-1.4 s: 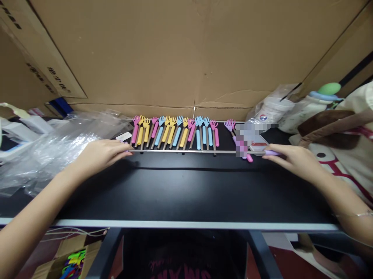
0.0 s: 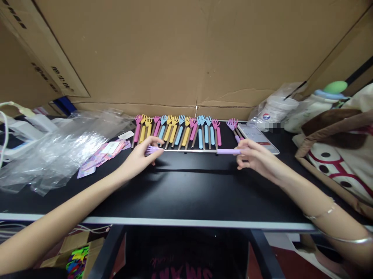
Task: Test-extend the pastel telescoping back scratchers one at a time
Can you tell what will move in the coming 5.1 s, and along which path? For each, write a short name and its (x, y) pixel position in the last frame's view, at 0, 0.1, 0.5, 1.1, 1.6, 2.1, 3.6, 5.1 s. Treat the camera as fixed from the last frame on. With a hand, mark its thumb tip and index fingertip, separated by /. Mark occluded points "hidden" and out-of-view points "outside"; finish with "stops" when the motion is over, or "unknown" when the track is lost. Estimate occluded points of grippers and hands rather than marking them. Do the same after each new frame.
purple telescoping back scratcher: (195, 151) (195, 150) (202, 156) (198, 141) (199, 137) (201, 137) (198, 141) (199, 148)
left hand: (161, 148)/(160, 143) (166, 150)/(165, 145) (173, 155)/(174, 150) (142, 144)/(139, 143) (109, 144)/(111, 141) (111, 130)/(105, 127) (146, 142)/(142, 139) (172, 145)/(168, 144)
right hand: (243, 149)/(243, 146) (237, 150)/(237, 148) (228, 156)/(223, 155) (269, 139)/(268, 144) (294, 128)/(299, 134) (290, 135)/(295, 141) (260, 140)/(259, 143) (239, 144)/(233, 150)

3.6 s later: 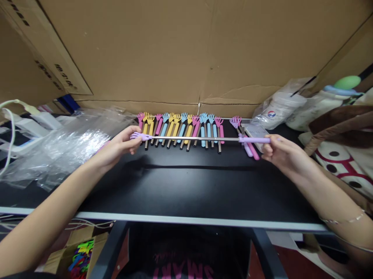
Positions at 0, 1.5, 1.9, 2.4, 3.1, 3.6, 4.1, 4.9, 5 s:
purple telescoping back scratcher: (200, 139) (202, 146) (204, 150) (205, 139) (198, 137) (199, 146) (204, 135) (206, 134) (208, 141)
left hand: (148, 140)/(145, 137) (174, 143)/(170, 142) (178, 149)/(175, 146) (146, 134)/(143, 136) (131, 125)/(126, 129) (169, 144)/(166, 140) (149, 132)/(146, 132) (145, 130)/(144, 129) (159, 139)/(158, 135)
right hand: (265, 138)/(264, 140) (243, 142)/(236, 148) (235, 149)/(230, 150) (279, 134)/(284, 143) (269, 135)/(277, 143) (231, 150)/(231, 156) (267, 137)/(270, 142) (279, 132)/(273, 136) (261, 138)/(254, 140)

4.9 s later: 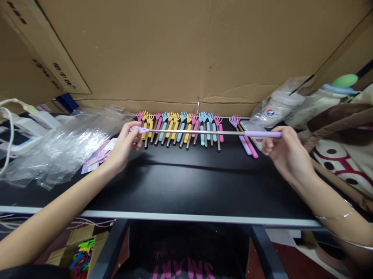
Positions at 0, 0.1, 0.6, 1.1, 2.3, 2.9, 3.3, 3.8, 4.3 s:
purple telescoping back scratcher: (205, 133) (207, 139) (203, 148) (203, 152) (201, 134) (201, 145) (200, 141) (203, 130) (203, 134)
left hand: (145, 129)/(143, 128) (158, 137)/(157, 133) (170, 149)/(169, 145) (172, 155)/(173, 151) (134, 129)/(126, 125) (167, 145)/(166, 139) (164, 143)/(163, 138) (138, 126)/(132, 126) (148, 132)/(145, 131)
right hand: (277, 130)/(272, 134) (260, 136)/(252, 138) (235, 149)/(224, 148) (233, 151)/(223, 152) (279, 127)/(278, 136) (237, 147)/(227, 151) (249, 138)/(243, 144) (275, 125)/(278, 132) (267, 131)/(266, 137)

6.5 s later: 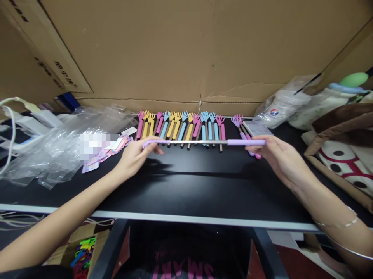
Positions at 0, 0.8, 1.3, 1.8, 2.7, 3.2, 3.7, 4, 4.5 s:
purple telescoping back scratcher: (204, 142) (211, 134) (213, 131) (207, 138) (206, 147) (203, 156) (207, 135) (209, 134) (208, 132)
left hand: (161, 142)/(167, 144) (151, 126)/(147, 132) (131, 118)/(130, 125) (158, 140)/(158, 137) (167, 148)/(172, 145) (174, 158)/(171, 157) (148, 132)/(147, 137) (147, 129)/(146, 136) (139, 125)/(135, 125)
right hand: (260, 139)/(247, 141) (286, 124)/(281, 133) (316, 124)/(309, 134) (269, 137)/(260, 139) (246, 148)/(238, 149) (236, 160)/(231, 157) (271, 137)/(267, 137) (274, 133)/(273, 136) (295, 127)/(300, 134)

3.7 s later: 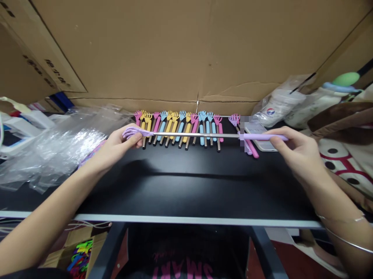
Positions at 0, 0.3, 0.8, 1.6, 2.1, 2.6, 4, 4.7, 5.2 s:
purple telescoping back scratcher: (204, 135) (206, 134) (205, 131) (204, 148) (206, 149) (207, 131) (206, 144) (205, 150) (202, 156)
left hand: (144, 133)/(143, 138) (144, 130)/(142, 136) (135, 126)/(131, 125) (166, 151)/(168, 143) (169, 152)/(170, 144) (145, 129)/(142, 127) (169, 152)/(170, 139) (168, 155)/(170, 143) (169, 157)/(170, 147)
right hand: (268, 136)/(264, 136) (271, 132)/(270, 135) (290, 126)/(295, 132) (246, 148)/(234, 147) (244, 151)/(232, 149) (282, 128)/(274, 133) (251, 143)/(239, 146) (239, 154)/(237, 152) (230, 163)/(223, 157)

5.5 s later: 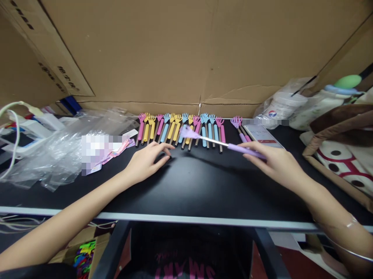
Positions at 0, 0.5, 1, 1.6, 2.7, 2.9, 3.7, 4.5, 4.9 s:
purple telescoping back scratcher: (221, 143) (244, 133) (241, 135) (236, 136) (237, 140) stops
pink telescoping back scratcher: (220, 134) (220, 134) (220, 134) (220, 134) (221, 136) (222, 137) (226, 137) (198, 132) (196, 148)
left hand: (170, 156)/(173, 149) (167, 157)/(173, 153) (163, 156)/(172, 157) (164, 157)/(171, 157) (166, 158)/(170, 158) (166, 159)/(172, 160) (166, 160)/(172, 159) (188, 147)/(193, 149) (190, 154)/(188, 146)
right hand: (245, 156)/(238, 148) (257, 147)/(252, 137) (248, 142)/(248, 138) (238, 146)/(241, 142) (222, 134)/(223, 129) (222, 136)/(221, 133) (223, 136)/(220, 131) (213, 139)/(204, 138) (207, 152)/(203, 153)

